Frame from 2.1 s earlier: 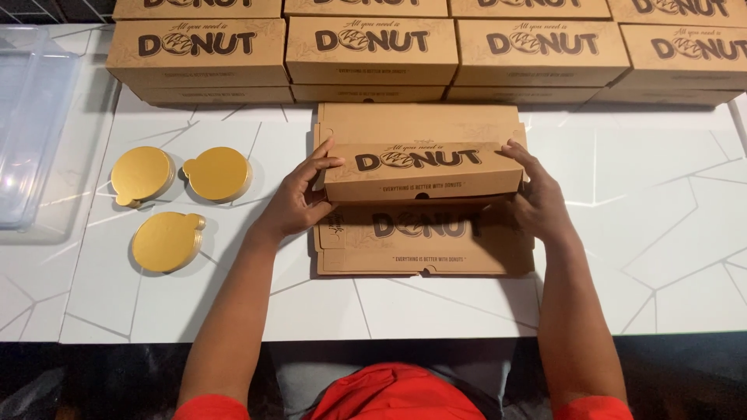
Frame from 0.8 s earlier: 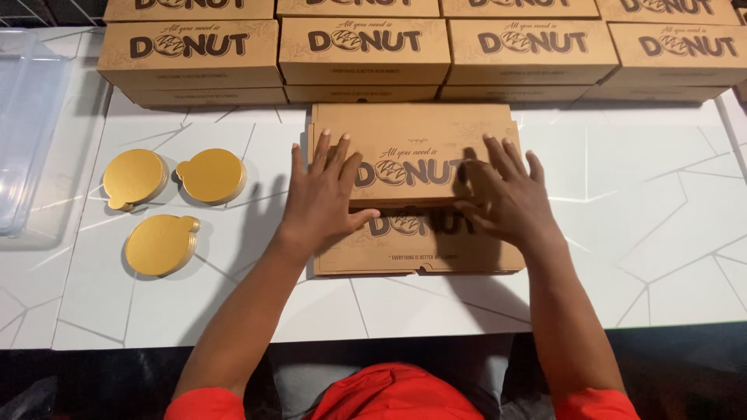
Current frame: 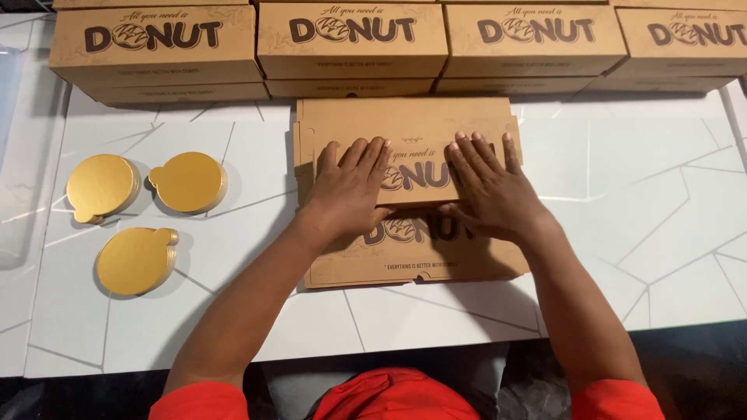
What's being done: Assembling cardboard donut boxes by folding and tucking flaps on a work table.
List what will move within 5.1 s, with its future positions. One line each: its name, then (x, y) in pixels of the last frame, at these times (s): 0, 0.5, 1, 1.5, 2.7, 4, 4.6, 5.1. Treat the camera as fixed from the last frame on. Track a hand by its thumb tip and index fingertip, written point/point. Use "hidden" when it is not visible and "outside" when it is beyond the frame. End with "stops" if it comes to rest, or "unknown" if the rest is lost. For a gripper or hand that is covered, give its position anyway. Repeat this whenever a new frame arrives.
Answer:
assembled cardboard donut box: (417, 170) (407, 171) (407, 172) (414, 183) (424, 177) (489, 162) (629, 131) (630, 117)
left hand: (385, 215)/(385, 149) (378, 214)/(386, 146) (349, 173)/(312, 133) (365, 208)/(363, 181) (351, 201)/(318, 151) (376, 229)/(334, 157) (364, 221)/(364, 184) (363, 222)/(365, 186)
right hand: (440, 213)/(451, 148) (425, 212)/(423, 147) (463, 181)/(488, 134) (456, 205)/(452, 165) (479, 197)/(504, 172) (486, 186)/(491, 181) (643, 137)/(634, 145) (641, 127)/(654, 140)

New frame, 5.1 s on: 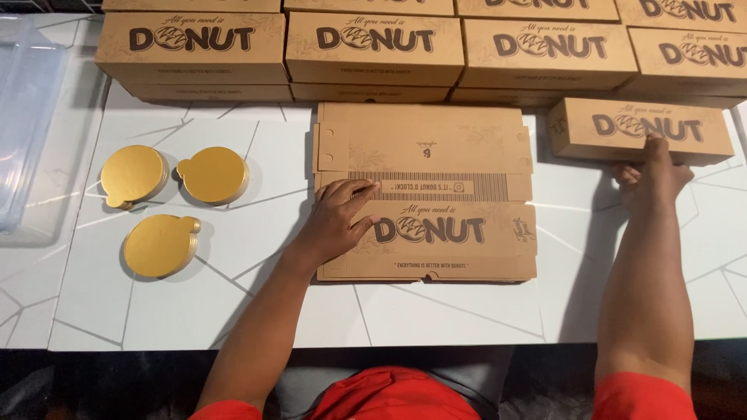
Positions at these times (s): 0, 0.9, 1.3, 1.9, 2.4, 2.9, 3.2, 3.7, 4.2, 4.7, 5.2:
flat cardboard donut box blank: (424, 190) (424, 190) (424, 190) (422, 191) (424, 193) (432, 174) (445, 159) (418, 167) (427, 175) (421, 181) (418, 174)
left hand: (375, 220)/(379, 185) (350, 213)/(350, 189) (354, 284)/(356, 232) (333, 293)/(348, 239) (338, 257)/(342, 241) (297, 201)/(330, 187) (330, 180)/(345, 173) (313, 154)/(314, 154) (341, 165)/(311, 134) (343, 182)/(322, 146) (336, 176)/(315, 144)
right hand: (651, 141)/(663, 154) (618, 152)/(644, 154) (498, 293)/(503, 234) (526, 290)/(507, 235) (523, 275)/(507, 235) (573, 223)/(541, 208) (593, 216)/(587, 196) (589, 179)/(628, 140) (527, 180)/(531, 171) (519, 178)/(521, 171) (515, 171)/(521, 169)

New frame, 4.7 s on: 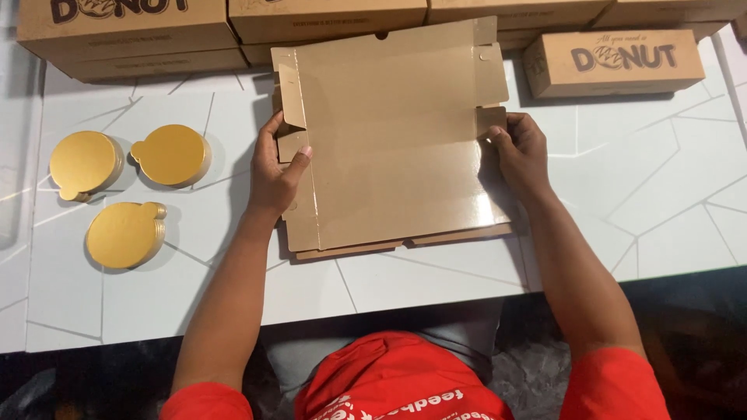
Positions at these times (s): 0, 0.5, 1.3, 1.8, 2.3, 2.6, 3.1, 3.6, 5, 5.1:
left hand: (310, 150)/(284, 113) (303, 145)/(276, 111) (361, 252)/(370, 208) (359, 214)/(358, 216) (359, 205)/(371, 173) (386, 206)/(385, 176) (355, 205)/(348, 170) (358, 217)/(348, 181) (387, 230)/(362, 187) (409, 236)/(384, 187)
right hand: (495, 129)/(497, 121) (491, 122)/(497, 119) (424, 216)/(423, 179) (437, 214)/(426, 203) (427, 198)/(409, 187) (393, 227)/(389, 187) (426, 221)/(426, 182) (463, 210)/(461, 176) (434, 211)/(437, 180) (407, 217)/(408, 185)

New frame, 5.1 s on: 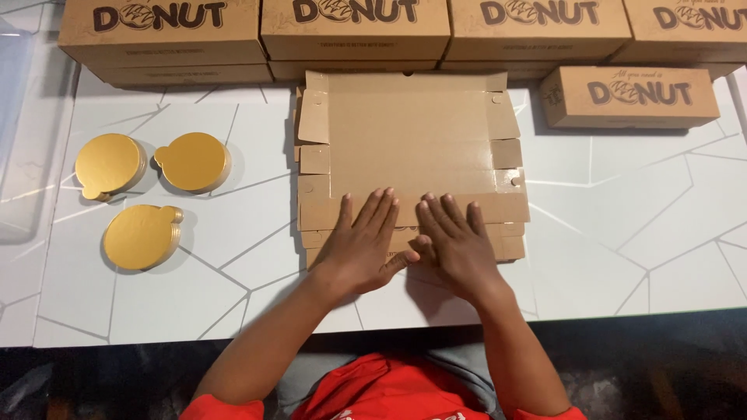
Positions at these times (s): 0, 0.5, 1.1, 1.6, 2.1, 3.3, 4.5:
flat cardboard donut box blank: (411, 152) (411, 151) (411, 150) (409, 162) (410, 169) stops
left hand: (420, 257)/(397, 206) (401, 256)/(376, 205) (365, 228)/(377, 209) (372, 189)/(375, 179) (377, 186)/(374, 164) (401, 221)/(392, 173) (408, 218)/(402, 175)
right hand: (418, 237)/(421, 205) (449, 232)/(450, 202) (463, 230)/(460, 201) (483, 202)/(490, 184) (443, 182)/(455, 152) (415, 216)/(422, 171) (416, 206)/(418, 170)

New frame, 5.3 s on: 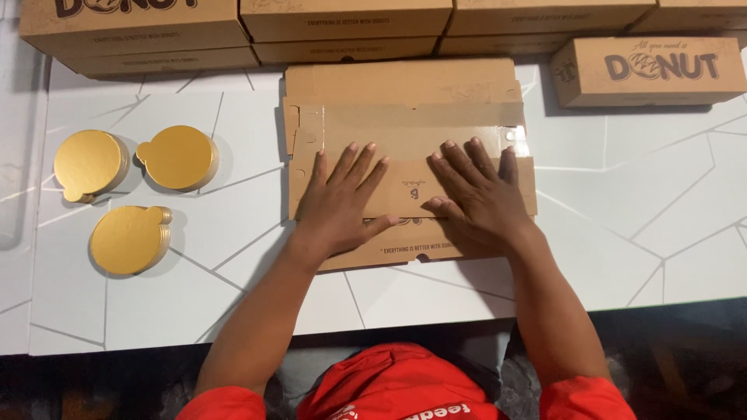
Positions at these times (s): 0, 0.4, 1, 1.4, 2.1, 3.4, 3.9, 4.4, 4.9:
flat cardboard donut box blank: (411, 161) (408, 155) (407, 155) (409, 159) (406, 163) (407, 167) (406, 167) (410, 183) (405, 188)
left hand: (397, 221)/(384, 163) (377, 168)/(362, 133) (379, 125)/(370, 100) (387, 117)/(376, 103) (382, 166)/(379, 131) (378, 183)/(366, 138) (384, 209)/(363, 149) (373, 248)/(376, 240) (384, 260)/(378, 236)
right hand: (430, 200)/(434, 159) (440, 192)/(432, 159) (437, 187)/(426, 162) (432, 183)/(430, 161) (429, 172)/(447, 131) (432, 165)/(429, 131) (473, 149)/(467, 132) (490, 129)/(484, 126) (468, 122)/(476, 127)

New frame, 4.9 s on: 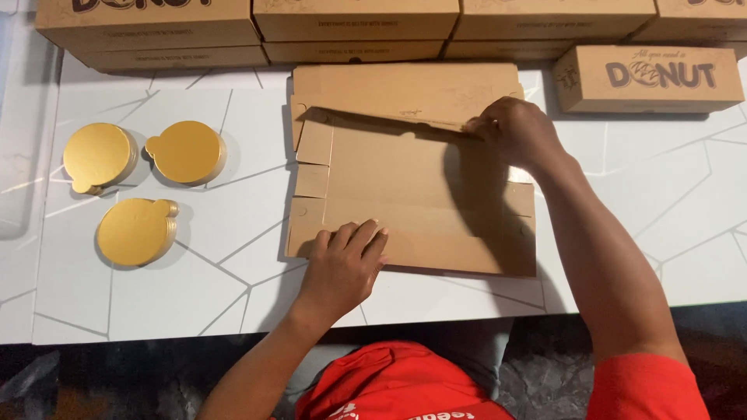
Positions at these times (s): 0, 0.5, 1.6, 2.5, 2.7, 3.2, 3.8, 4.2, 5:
left hand: (390, 259)/(384, 235) (391, 271)/(387, 239) (339, 185)/(362, 157) (333, 169)/(351, 152) (324, 185)/(357, 156) (387, 201)/(390, 159) (391, 190)/(387, 148) (354, 180)/(359, 147) (355, 185)/(347, 150)
right hand: (474, 126)/(481, 131) (473, 160)/(475, 130) (450, 169)/(435, 156) (424, 185)/(418, 153) (434, 184)/(421, 155) (399, 191)/(398, 149) (416, 182)/(413, 147) (433, 184)/(432, 147) (453, 176)/(454, 142)

